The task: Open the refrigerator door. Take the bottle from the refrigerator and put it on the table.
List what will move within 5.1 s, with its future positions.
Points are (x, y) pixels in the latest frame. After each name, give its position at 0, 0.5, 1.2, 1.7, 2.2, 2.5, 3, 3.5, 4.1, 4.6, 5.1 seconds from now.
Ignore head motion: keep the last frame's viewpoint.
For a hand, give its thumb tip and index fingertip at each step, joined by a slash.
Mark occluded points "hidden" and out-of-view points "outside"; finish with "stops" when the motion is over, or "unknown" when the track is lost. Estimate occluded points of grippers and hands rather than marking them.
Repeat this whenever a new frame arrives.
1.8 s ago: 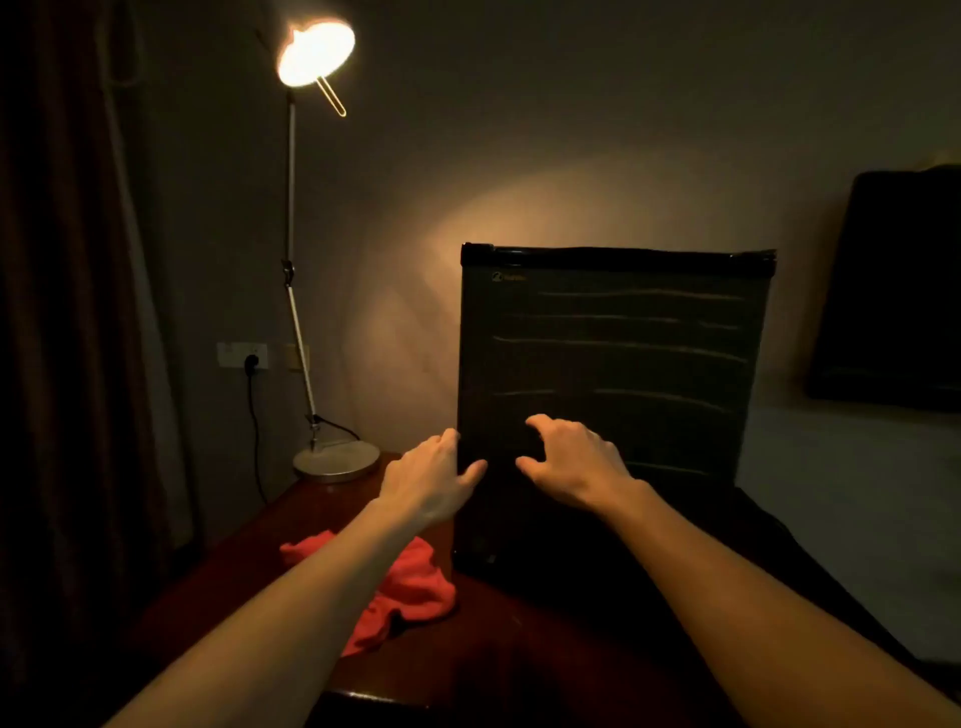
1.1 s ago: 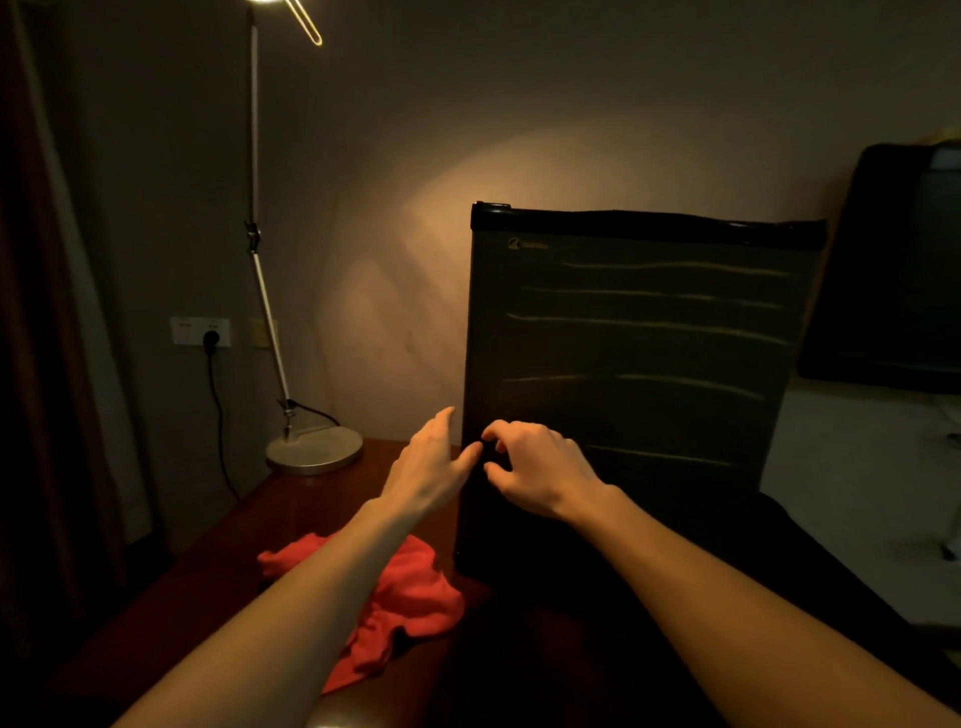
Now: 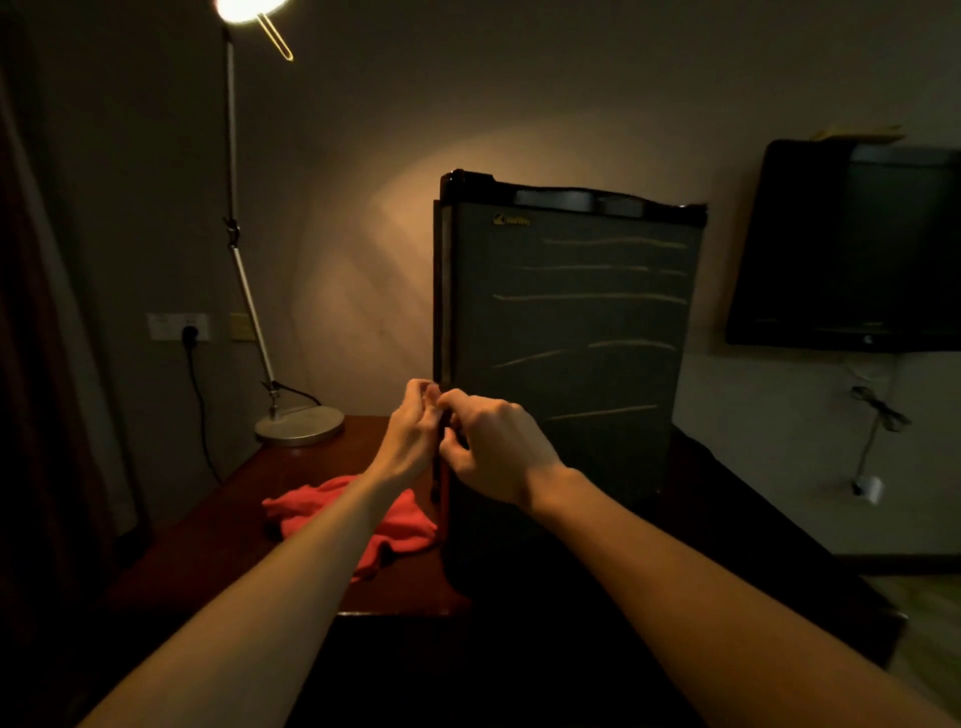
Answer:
black mini fridge door: (568, 383) (643, 390) (825, 397) (841, 388) (847, 383) (858, 375) (865, 377) (706, 423) stops
left hand: (441, 391)/(443, 401) (601, 470)/(591, 492) (758, 506)/(754, 507) (726, 528)/(728, 482) (715, 521)/(721, 490) (712, 529)/(727, 489) (642, 513)/(647, 470) (458, 520)/(453, 486) (489, 464)/(483, 422) (489, 419)/(468, 385) (497, 417)/(476, 381)
right hand: (444, 431)/(438, 407) (571, 501)/(573, 488) (887, 519)/(900, 516) (751, 519)/(746, 492) (805, 540)/(782, 507) (799, 518)/(782, 495) (765, 498)/(752, 470) (525, 493)/(518, 465) (524, 440)/(529, 417) (470, 400)/(479, 370) (474, 400)/(488, 373)

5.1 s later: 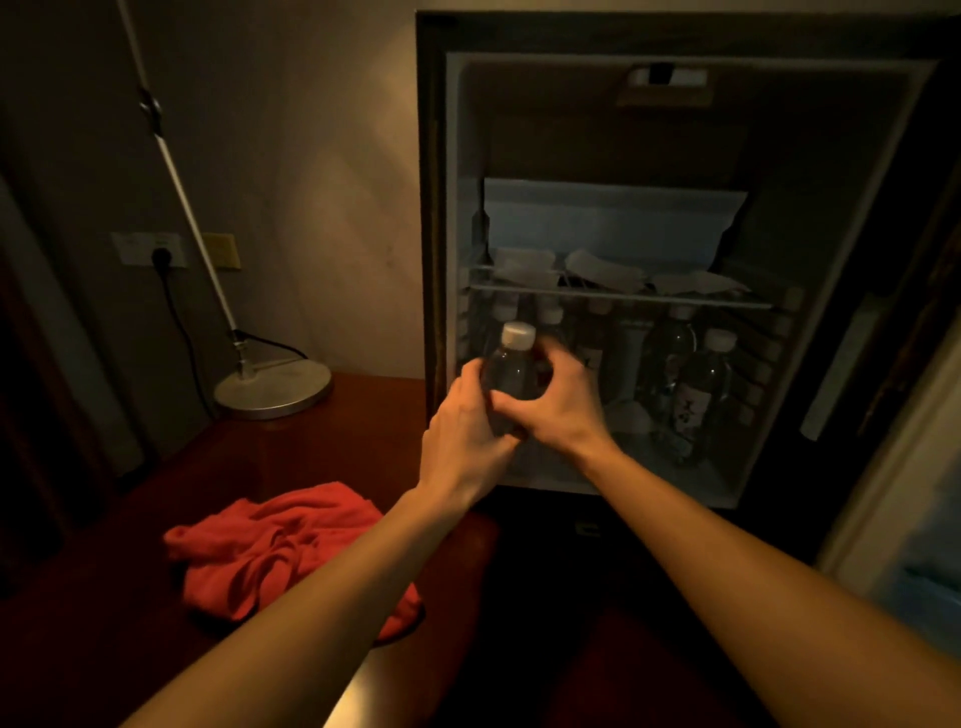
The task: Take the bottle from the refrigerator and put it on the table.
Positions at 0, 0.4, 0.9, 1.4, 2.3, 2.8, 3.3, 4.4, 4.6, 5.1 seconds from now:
clear water bottle with white cap: (510, 390) (425, 454) (285, 443) (245, 424) (245, 408) stops
clear water bottle with white cap: (500, 327) (500, 327) (500, 327) (500, 327) (500, 327) (509, 346) (528, 377) (179, 445) (163, 448) (179, 441)
clear water bottle with white cap: (551, 333) (551, 333) (551, 333) (551, 333) (551, 333) (548, 355) (585, 375) (333, 423) (315, 416) (297, 416)
left hand: (523, 429)/(492, 366) (443, 474)/(414, 414) (314, 453)/(264, 406) (267, 427)/(227, 386) (496, 439)/(498, 419) (538, 371)/(493, 301) (551, 368)/(515, 321) (214, 428)/(169, 389) (192, 428)/(149, 399) (212, 424)/(157, 386)
right hand: (487, 398)/(513, 351) (409, 446)/(442, 394) (414, 452)/(416, 451) (312, 446)/(313, 427) (508, 457)/(511, 455) (530, 358)/(553, 321) (561, 385)/(583, 341) (304, 429)/(343, 368) (289, 421)/(323, 364) (268, 418)/(299, 368)

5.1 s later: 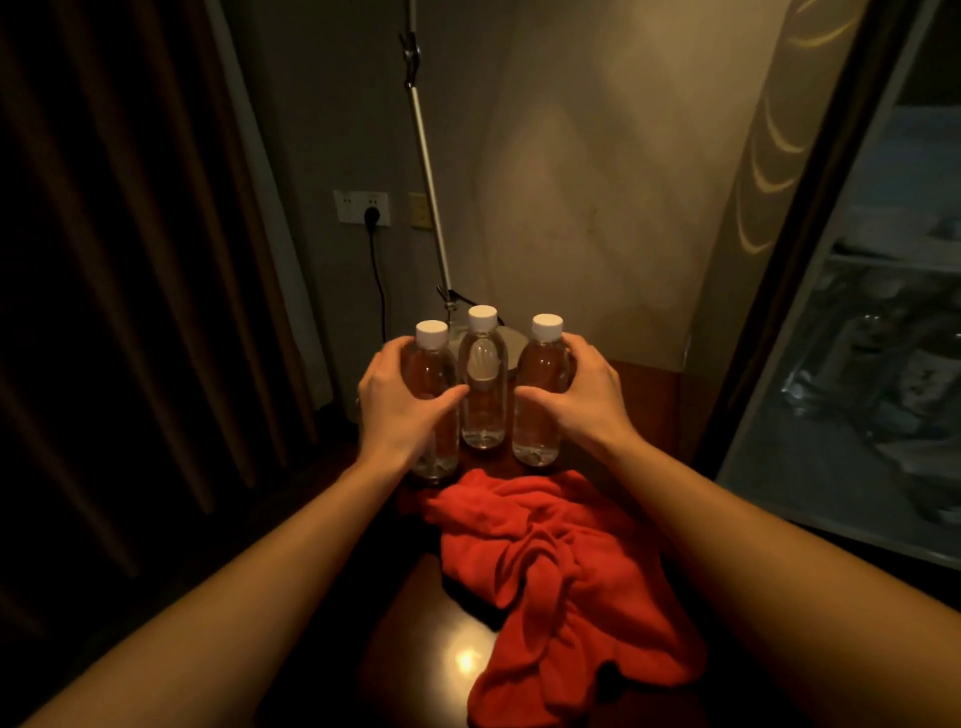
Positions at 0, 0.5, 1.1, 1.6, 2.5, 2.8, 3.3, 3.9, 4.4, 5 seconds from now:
clear water bottle with white cap: (862, 345) (862, 345) (862, 345) (863, 341) (939, 396) (851, 474) (366, 513) (332, 501) stops
clear water bottle with white cap: (931, 368) (931, 368) (931, 368) (935, 359) outside outside (494, 485) (410, 500) (406, 510) (406, 510)
left hand: (465, 388)/(417, 341) (598, 416)/(579, 365) outside/(897, 382) (900, 350)/(845, 293) outside/(957, 359) (921, 451)/(853, 391) (409, 483)/(357, 425) (360, 485)/(323, 425) (377, 477)/(308, 375) (866, 553)/(810, 453)
right hand: (515, 390)/(547, 339) (619, 434)/(641, 381) outside (918, 365)/(958, 322) outside (950, 457)/outside (454, 500)/(504, 412) (380, 512)/(415, 430) (439, 528)/(499, 421) (904, 510)/(949, 444)

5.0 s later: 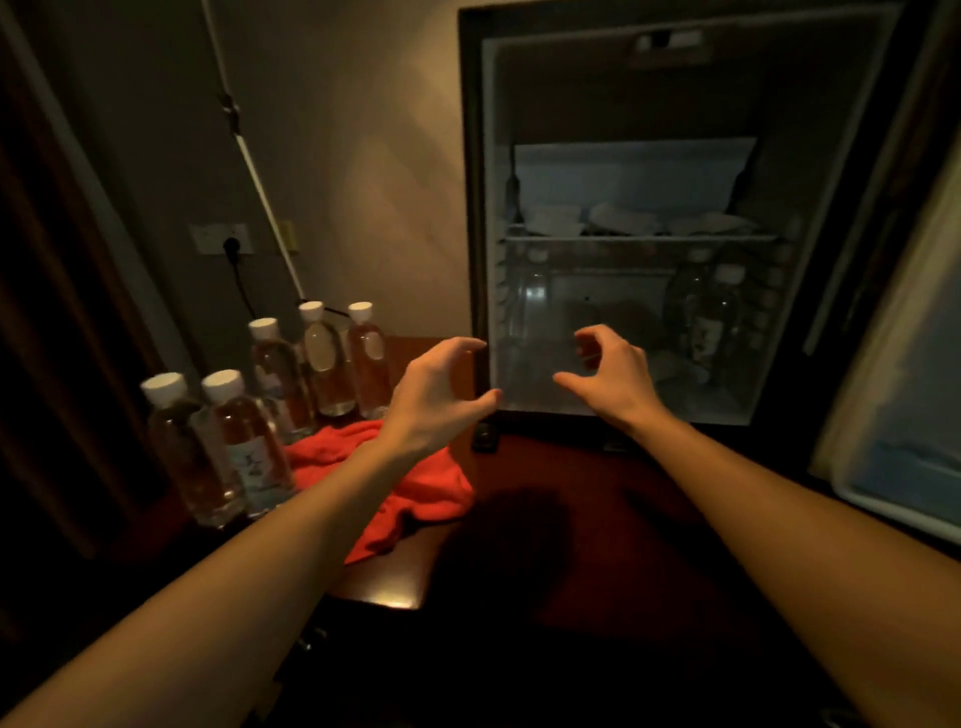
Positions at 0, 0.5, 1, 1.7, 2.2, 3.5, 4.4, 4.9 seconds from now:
clear water bottle with white cap: (535, 296) (535, 296) (536, 295) (546, 307) (534, 326) (386, 356) (424, 370) (424, 372)
clear water bottle with white cap: (715, 323) (715, 323) (716, 330) (697, 331) (667, 330) (445, 364) (450, 382) (451, 386)
left hand: (501, 393)/(486, 350) (585, 333)/(549, 281) (571, 294)/(519, 270) (568, 288)/(546, 282) (566, 316)/(537, 292) (408, 338)/(374, 315) (420, 346)/(406, 319) (441, 337)/(445, 323)
right hand: (552, 377)/(575, 337) (644, 313)/(661, 291) (693, 296)/(741, 279) (679, 304)/(721, 275) (638, 304)/(689, 262) (411, 347)/(446, 304) (414, 346)/(443, 337) (485, 363)/(514, 343)

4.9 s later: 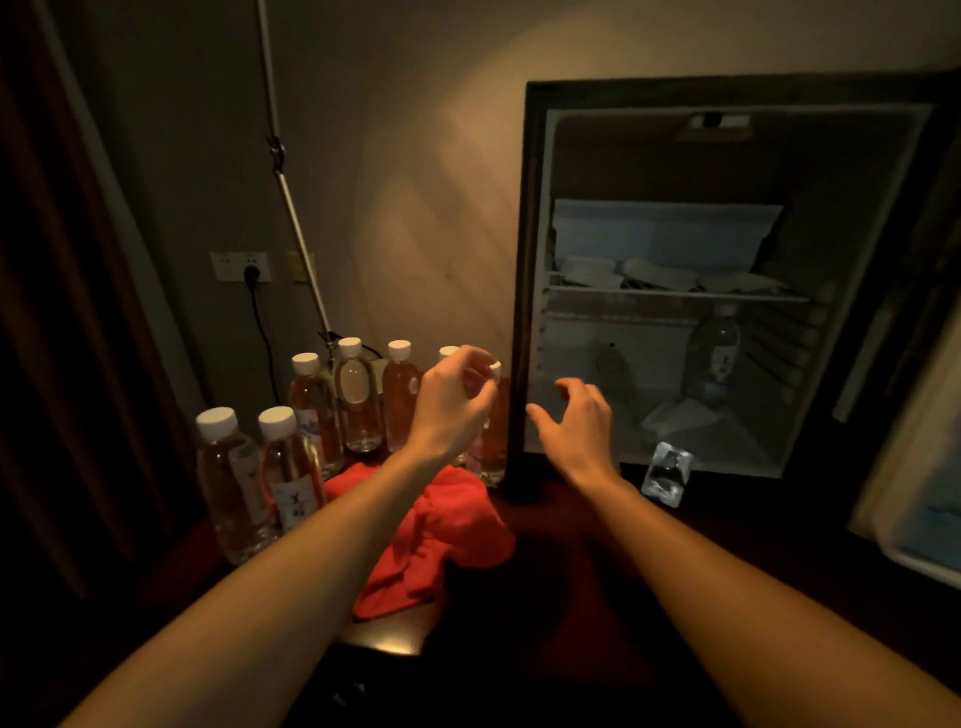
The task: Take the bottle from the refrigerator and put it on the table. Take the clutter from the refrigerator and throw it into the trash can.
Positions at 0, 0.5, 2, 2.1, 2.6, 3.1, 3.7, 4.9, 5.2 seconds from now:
silver foil wrapper: (667, 474) (667, 474) (731, 473) (745, 488) outside outside outside hidden hidden
white tissue piece: (680, 417) (680, 417) (690, 456) (707, 472) outside outside outside outside outside
left hand: (491, 381)/(496, 367) (651, 452)/(640, 412) (685, 428)/(678, 443) (704, 448)/(687, 464) outside outside outside outside outside
right hand: (530, 408)/(556, 388) (698, 439)/(720, 415) (744, 459)/(748, 433) (761, 475)/(764, 449) outside outside outside outside outside

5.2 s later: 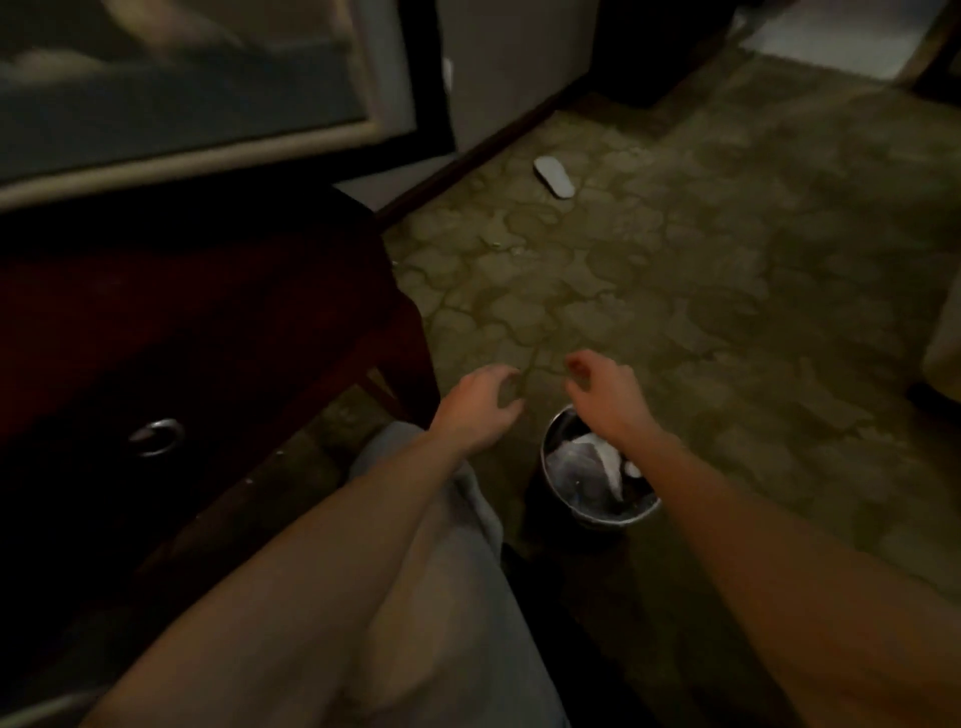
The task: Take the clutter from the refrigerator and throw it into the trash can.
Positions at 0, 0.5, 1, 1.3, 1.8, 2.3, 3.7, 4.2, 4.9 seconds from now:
white tissue piece: outside outside outside outside outside hidden outside (363, 290) (579, 409)
white tissue piece: outside outside outside outside outside outside outside (425, 279) (654, 415)
left hand: (525, 399)/(518, 369) (124, 292)/(116, 248) outside outside outside unknown
right hand: (566, 382)/(567, 363) (198, 263)/(189, 223) outside outside outside outside outside (458, 294)/(448, 270) (667, 426)/(677, 413)

